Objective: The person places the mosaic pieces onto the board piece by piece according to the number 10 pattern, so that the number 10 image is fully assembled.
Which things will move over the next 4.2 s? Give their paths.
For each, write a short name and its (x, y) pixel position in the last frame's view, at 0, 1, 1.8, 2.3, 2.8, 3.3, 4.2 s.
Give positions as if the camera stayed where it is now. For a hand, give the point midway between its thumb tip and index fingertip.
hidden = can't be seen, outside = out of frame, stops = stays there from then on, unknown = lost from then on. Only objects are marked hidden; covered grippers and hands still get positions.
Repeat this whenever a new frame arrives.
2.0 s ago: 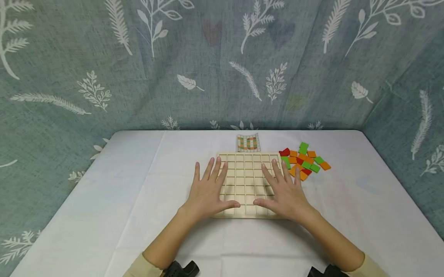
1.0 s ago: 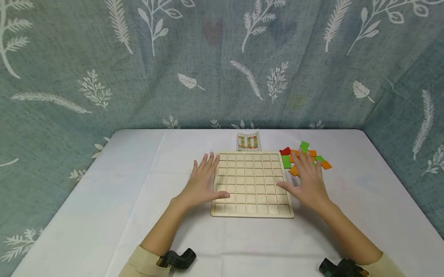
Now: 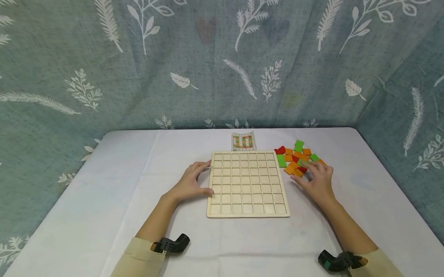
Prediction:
orange square tile: (298, 173) (297, 175) (281, 170) (258, 167) (242, 167) (229, 165) (218, 164)
right hand: (288, 171) (290, 176) (275, 170) (250, 167) (234, 168) (221, 166) (210, 162)

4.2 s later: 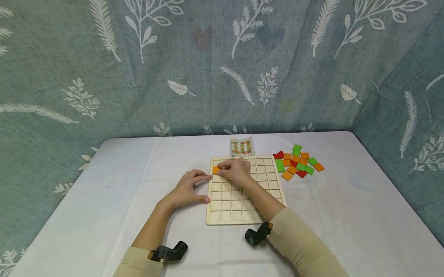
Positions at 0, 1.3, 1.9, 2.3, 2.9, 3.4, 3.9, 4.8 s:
orange square tile: (287, 176) (287, 176) (287, 176) (287, 176) (285, 175) (278, 172) (258, 170) (233, 177)
right hand: (209, 168) (245, 161) (271, 168) (278, 175) (279, 175) (271, 173) (250, 172) (225, 177)

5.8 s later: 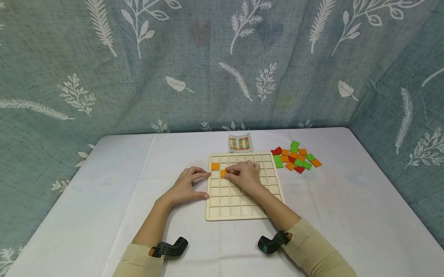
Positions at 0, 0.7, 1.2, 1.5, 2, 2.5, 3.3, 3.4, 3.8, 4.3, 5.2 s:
orange square tile: (290, 166) (290, 166) (290, 166) (290, 166) (290, 166) (289, 167) (275, 168) (270, 169) (251, 179) (233, 188) (225, 191)
right hand: (217, 171) (237, 166) (266, 162) (282, 163) (284, 166) (284, 168) (268, 170) (264, 171) (244, 181) (226, 189) (219, 190)

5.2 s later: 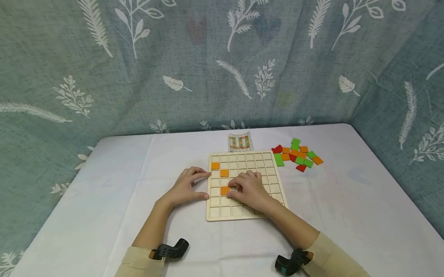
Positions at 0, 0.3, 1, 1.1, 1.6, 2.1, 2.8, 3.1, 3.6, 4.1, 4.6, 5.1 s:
green square tile: (280, 163) (280, 163) (280, 163) (280, 163) (280, 163) (281, 171) (282, 170) (279, 169) (265, 168) (249, 167) (235, 165) (226, 164)
right hand: (219, 190) (223, 186) (257, 170) (262, 168) (273, 162) (275, 171) (277, 172) (273, 171) (259, 170) (243, 169) (229, 167) (219, 165)

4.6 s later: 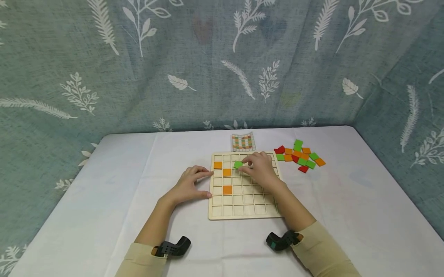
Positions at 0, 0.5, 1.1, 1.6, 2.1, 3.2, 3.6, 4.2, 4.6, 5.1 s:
green square tile: (238, 165) (229, 163) stops
red quarter-circle tile: (303, 169) (303, 169) (303, 169) (303, 169) (303, 169) (303, 169) (298, 169) (295, 168) (295, 169) (290, 172)
right hand: (232, 166) (222, 164) (221, 163) (231, 159) (260, 161) (298, 171) (291, 169) (286, 169) (287, 171) (281, 174)

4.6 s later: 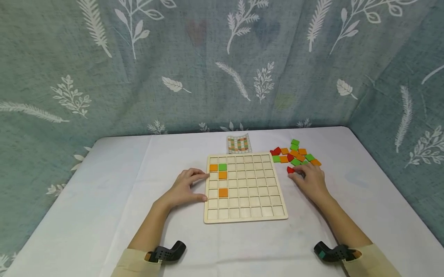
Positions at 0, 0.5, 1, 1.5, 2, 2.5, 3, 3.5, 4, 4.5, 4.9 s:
red quarter-circle tile: (291, 170) (285, 173) (265, 182) (249, 194) (246, 201) stops
green square tile: (305, 163) (305, 163) (305, 163) (305, 163) (305, 163) (305, 163) (305, 163) (305, 163) (305, 163) (303, 166) (300, 170)
right hand: (282, 172) (277, 175) (258, 185) (243, 197) (238, 202) (238, 202) (249, 188) (276, 166) (295, 162) (298, 167) (296, 172)

